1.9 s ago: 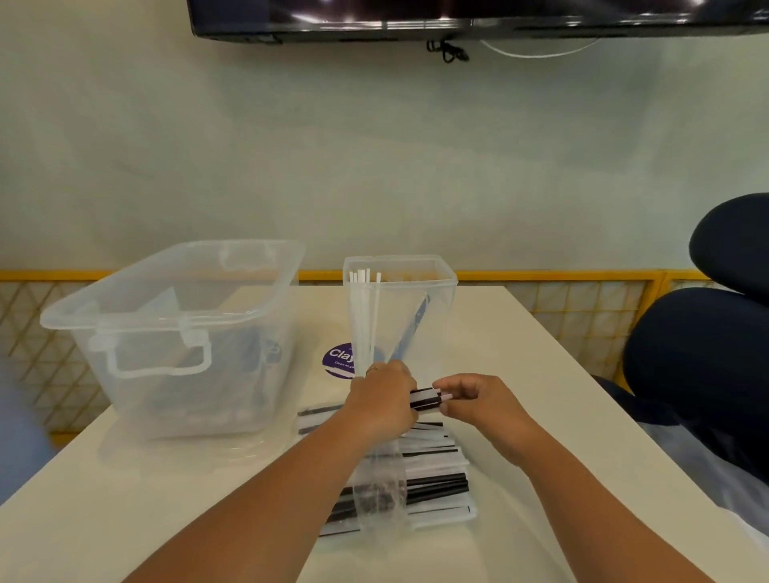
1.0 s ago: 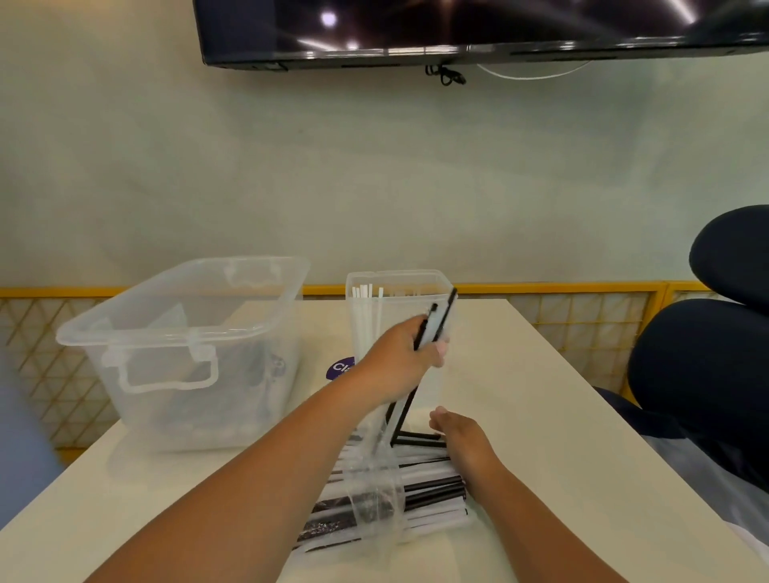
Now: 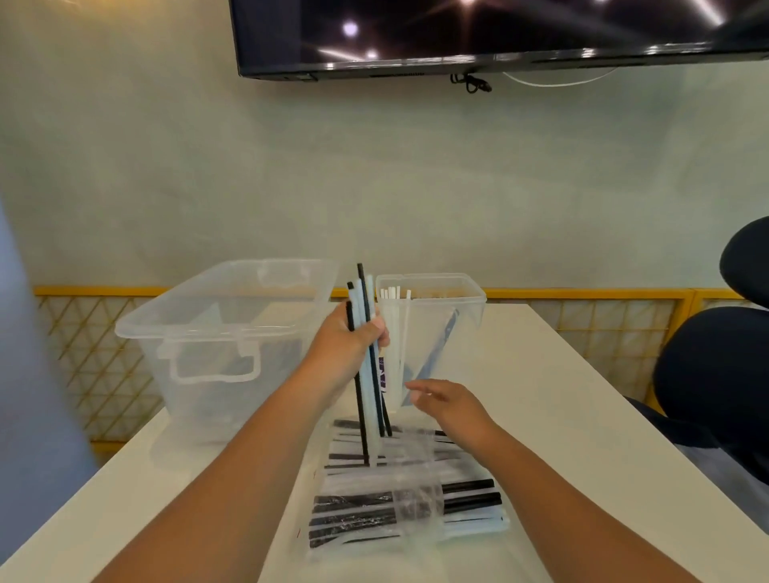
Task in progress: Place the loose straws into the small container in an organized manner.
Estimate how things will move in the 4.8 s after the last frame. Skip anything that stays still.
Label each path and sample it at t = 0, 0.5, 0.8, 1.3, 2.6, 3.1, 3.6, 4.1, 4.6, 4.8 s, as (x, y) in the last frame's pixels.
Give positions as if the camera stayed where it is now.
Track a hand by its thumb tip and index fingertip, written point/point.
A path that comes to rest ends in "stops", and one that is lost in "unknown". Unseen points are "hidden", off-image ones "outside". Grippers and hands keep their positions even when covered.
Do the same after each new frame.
bunch of black and white straws: (369, 367) (379, 378) (394, 348) (396, 279) (411, 342) stops
left hand: (379, 312)/(386, 317) (402, 390)/(406, 387) (421, 376)/(424, 371) (436, 307)/(425, 314) (418, 287)/(378, 270) (416, 286)/(375, 268) (429, 337)/(411, 306) (446, 466)/(446, 434) (445, 481)/(449, 448) (441, 460)/(446, 436)
right hand: (410, 391)/(402, 382) (400, 371)/(397, 360) (356, 306)/(360, 293) (364, 222)/(381, 221) (399, 307)/(408, 312) (413, 300)/(426, 300) (455, 301)/(448, 291) (453, 494)/(434, 438) (474, 472)/(454, 464) (474, 462)/(461, 449)

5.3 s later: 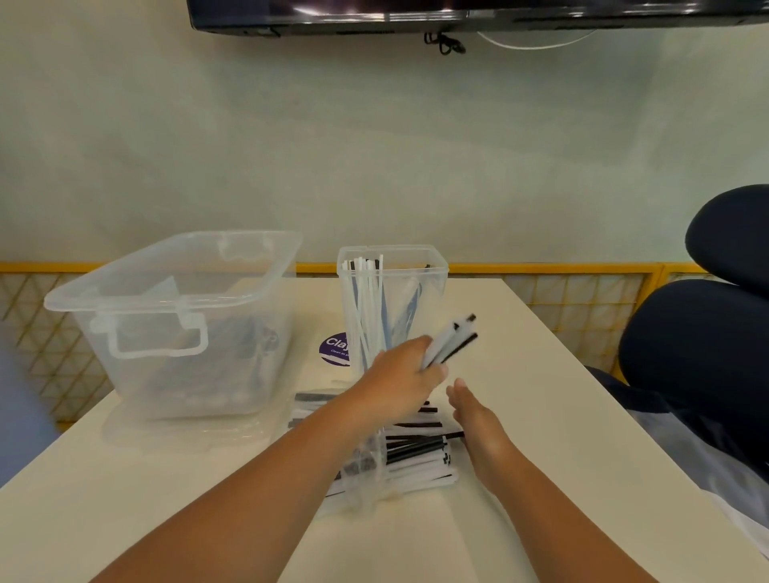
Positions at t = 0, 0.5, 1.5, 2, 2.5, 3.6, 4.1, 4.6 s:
bunch of black and white straws: (411, 375) (343, 288) (349, 318) (374, 208) (397, 175) (385, 319) stops
left hand: (451, 362)/(449, 362) (352, 248)/(361, 265) (373, 323)/(381, 321) (417, 237)/(398, 249) (431, 225)/(422, 231) (388, 261)/(350, 240) (389, 263)/(353, 231) (400, 384)/(380, 346)
right hand: (453, 382)/(439, 392) (424, 388)/(405, 413) (319, 288)/(332, 253) (343, 164)/(355, 175) (376, 136)/(388, 131) (376, 268)/(401, 271) (386, 234)/(393, 236) (405, 363)/(406, 310)

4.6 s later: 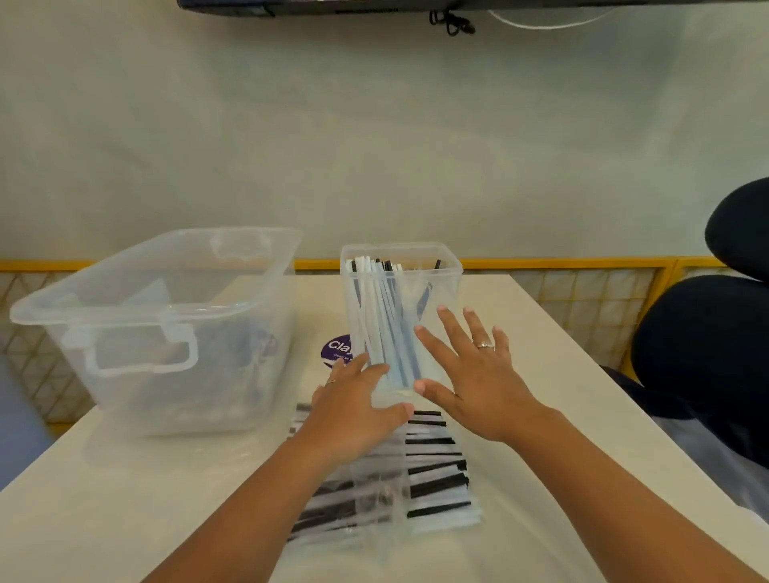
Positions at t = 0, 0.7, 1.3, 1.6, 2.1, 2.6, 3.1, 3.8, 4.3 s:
bunch of black and white straws: hidden hidden (403, 477) (402, 476) (403, 470) (423, 440) (448, 362) (367, 400) (380, 359)
left hand: (412, 400)/(388, 355) (408, 445)/(402, 403) (428, 477)/(422, 473) (427, 470)/(418, 473) (418, 455)/(412, 466) (463, 420)/(449, 429) (467, 303)/(472, 324) (403, 379)/(396, 372) (413, 350)/(412, 337)
right hand: (419, 379)/(418, 317) (421, 504)/(406, 453) (453, 482)/(426, 452) (476, 444)/(452, 413) (496, 448)/(469, 404) (471, 425)/(450, 419) (439, 437)/(440, 413) (428, 354)/(427, 332) (350, 300)/(364, 280)

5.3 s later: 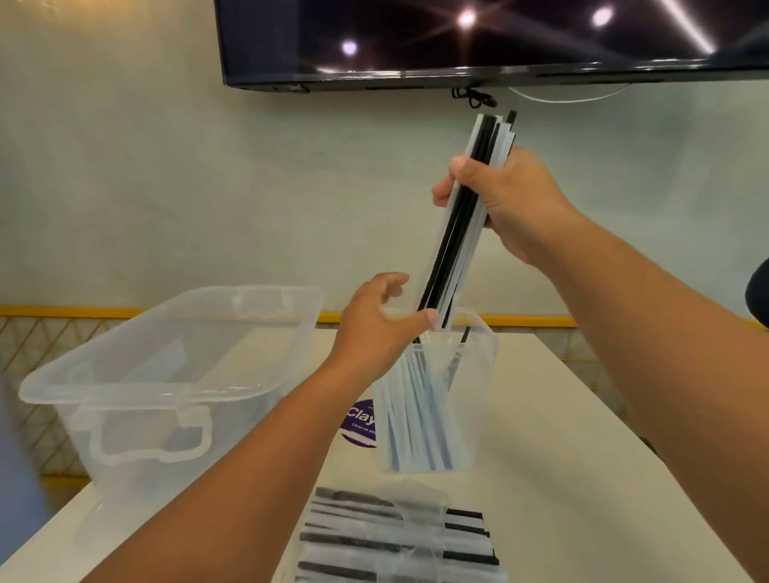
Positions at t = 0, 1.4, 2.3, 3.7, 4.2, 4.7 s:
bunch of black and white straws: (463, 222) (436, 391) (442, 396) stops
left hand: (434, 306)/(411, 272) (416, 325)/(387, 303) (412, 314)/(389, 286) outside outside/(451, 570) (487, 579)/(473, 554)
right hand: (454, 159)/(438, 183) (445, 311)/(435, 308) (438, 283)/(432, 279) outside outside/(461, 574) (569, 534)/(493, 517)

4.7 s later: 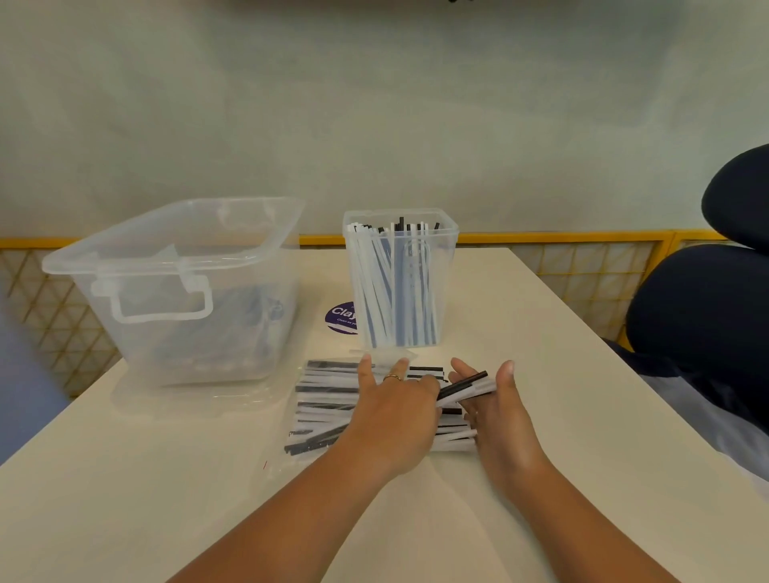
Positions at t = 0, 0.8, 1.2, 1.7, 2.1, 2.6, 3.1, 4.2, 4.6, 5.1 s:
bunch of black and white straws: (402, 412) (376, 275) (319, 261) (363, 329) (372, 342) (381, 250) (389, 111) (370, 276) stops
left hand: (436, 394)/(429, 385) (391, 231)/(403, 239) (322, 212)/(334, 232) (386, 293)/(395, 291) (397, 340)/(401, 354) (410, 285)/(397, 317) (410, 186)/(401, 188) (378, 243)/(342, 196) (378, 244)/(355, 203) (377, 244)/(353, 203)
right hand: (498, 360)/(444, 358) (429, 400)/(417, 383) (431, 384)/(429, 365) (390, 295)/(391, 271) (352, 296)/(352, 291) (369, 210)/(366, 202) (395, 51)/(404, 49) (364, 244)/(380, 236) (363, 223)/(363, 210) (368, 231)/(359, 223)

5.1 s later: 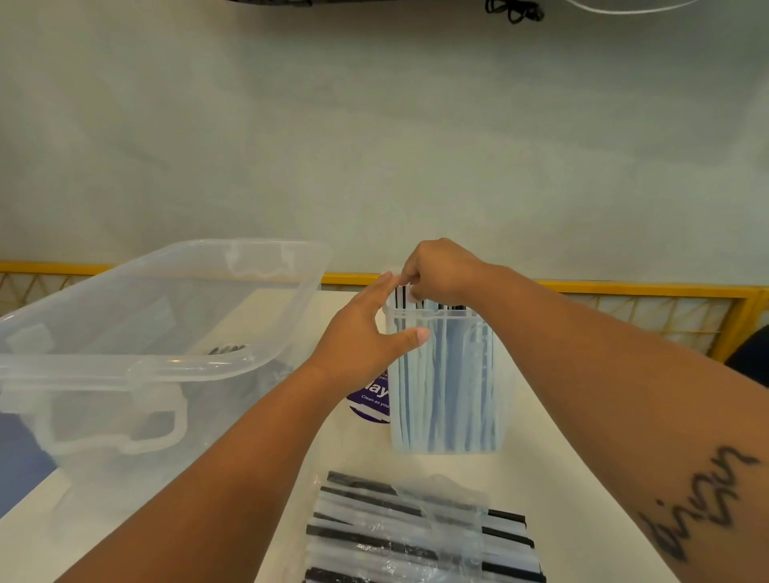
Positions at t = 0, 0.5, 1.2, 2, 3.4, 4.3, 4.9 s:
bunch of black and white straws: hidden hidden hidden outside (384, 500) (487, 466) (485, 233)
left hand: (428, 323)/(396, 261) (445, 407)/(427, 320) outside/(488, 565) outside/(476, 562) (421, 450)/(432, 444) (561, 491)/(532, 535) (533, 297)/(505, 352)
right hand: (411, 294)/(399, 282) (530, 328)/(442, 275) outside/(485, 573) outside/(503, 572) (530, 549)/(498, 525) (424, 336)/(411, 293) (419, 108)/(445, 115)

